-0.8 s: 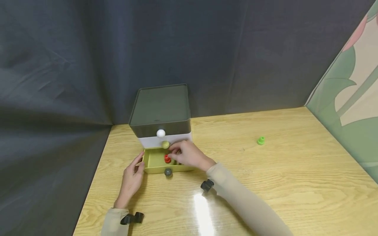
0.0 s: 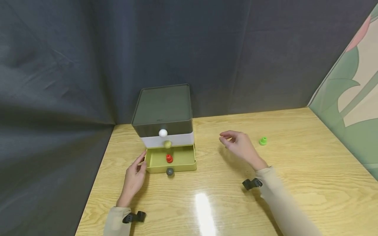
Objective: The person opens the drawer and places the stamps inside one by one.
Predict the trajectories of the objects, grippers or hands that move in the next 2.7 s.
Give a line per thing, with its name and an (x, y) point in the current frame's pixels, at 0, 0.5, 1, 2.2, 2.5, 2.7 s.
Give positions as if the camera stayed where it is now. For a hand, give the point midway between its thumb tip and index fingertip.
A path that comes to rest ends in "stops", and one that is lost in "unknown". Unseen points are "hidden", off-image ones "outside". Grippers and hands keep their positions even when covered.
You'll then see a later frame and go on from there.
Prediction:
green stamp: (263, 141) (263, 141) (263, 140) (204, 146) (188, 149) (182, 152)
right hand: (225, 137) (262, 135) (268, 138) (209, 145) (193, 150) (187, 153)

